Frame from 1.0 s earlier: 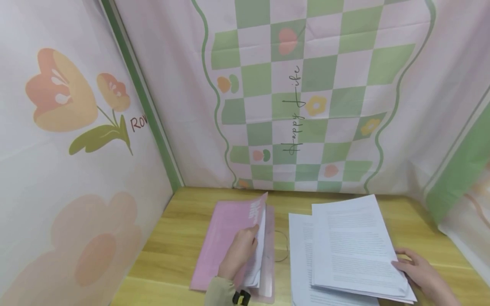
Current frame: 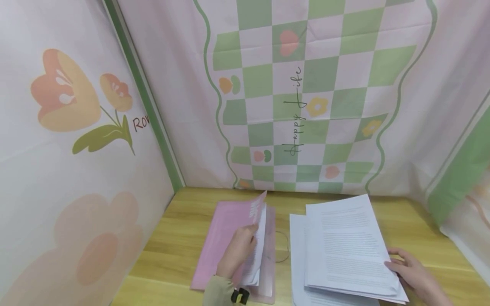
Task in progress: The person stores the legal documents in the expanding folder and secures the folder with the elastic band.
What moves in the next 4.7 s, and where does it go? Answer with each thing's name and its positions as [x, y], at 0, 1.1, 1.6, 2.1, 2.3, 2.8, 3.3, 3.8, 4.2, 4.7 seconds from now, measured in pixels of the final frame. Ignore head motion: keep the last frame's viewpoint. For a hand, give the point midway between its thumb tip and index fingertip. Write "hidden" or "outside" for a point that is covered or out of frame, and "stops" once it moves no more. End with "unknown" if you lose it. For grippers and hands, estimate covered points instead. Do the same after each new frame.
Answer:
stack of printed documents: [348, 246] [333, 241] [322, 239] [315, 239] [313, 239] [307, 239] [304, 240] [298, 239] [294, 238] [289, 239]
right hand: [393, 259] [375, 252] [368, 249] [360, 247] [357, 247] [351, 245] [347, 246] [341, 247] [337, 245] [330, 243]

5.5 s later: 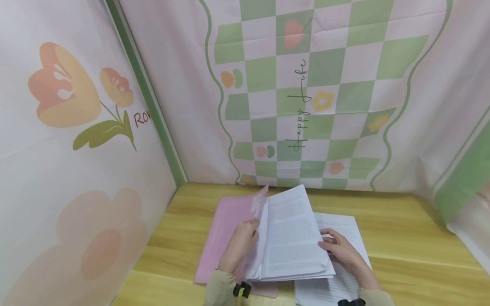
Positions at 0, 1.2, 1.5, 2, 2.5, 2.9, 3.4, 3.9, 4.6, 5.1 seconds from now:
stack of printed documents: [287, 235] [283, 239] [281, 239] [277, 236] [274, 238] stops
right hand: [328, 238] [322, 241] [320, 239] [311, 238] [303, 240] [300, 238] [298, 238] [298, 239] [300, 239] [296, 241]

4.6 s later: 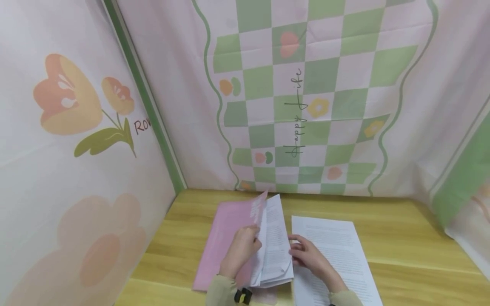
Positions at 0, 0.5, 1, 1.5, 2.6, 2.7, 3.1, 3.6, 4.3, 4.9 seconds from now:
stack of printed documents: [271, 242] [270, 243] [268, 245] [265, 245] [261, 245] [261, 245] [261, 246] [263, 247] hidden hidden
left hand: [265, 242] [266, 235] [266, 233] [265, 232] [265, 232] [265, 232] [266, 234] [267, 236] [265, 243] [265, 244]
right hand: [299, 244] [295, 246] [290, 245] [284, 246] [275, 250] [275, 250] [274, 251] [280, 249] [304, 247] [327, 249]

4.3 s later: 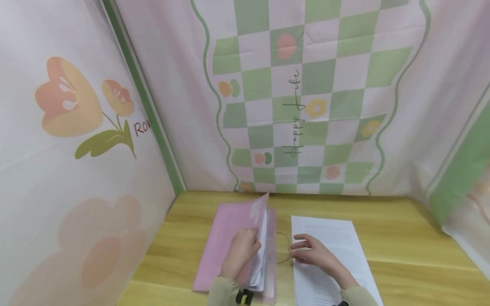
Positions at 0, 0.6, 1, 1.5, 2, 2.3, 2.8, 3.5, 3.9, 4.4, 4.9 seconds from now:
right hand: [304, 246] [326, 247] [340, 246] [355, 246] [369, 249] [373, 252] [370, 257] [366, 259] stops

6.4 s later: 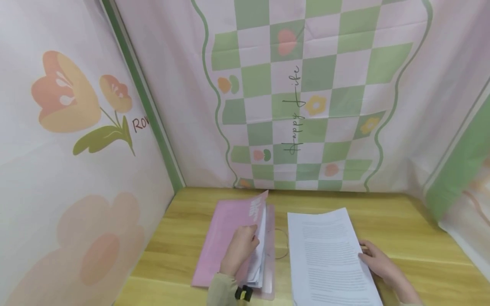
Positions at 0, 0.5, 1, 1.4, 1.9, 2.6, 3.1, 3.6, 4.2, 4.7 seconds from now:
stack of printed documents: [328, 261] [328, 256] [328, 250] [330, 245] [320, 242] [310, 245] [305, 243] stops
right hand: [368, 247] [370, 244] [371, 242] [373, 239] [362, 239] [351, 241] [346, 239] [343, 236] stops

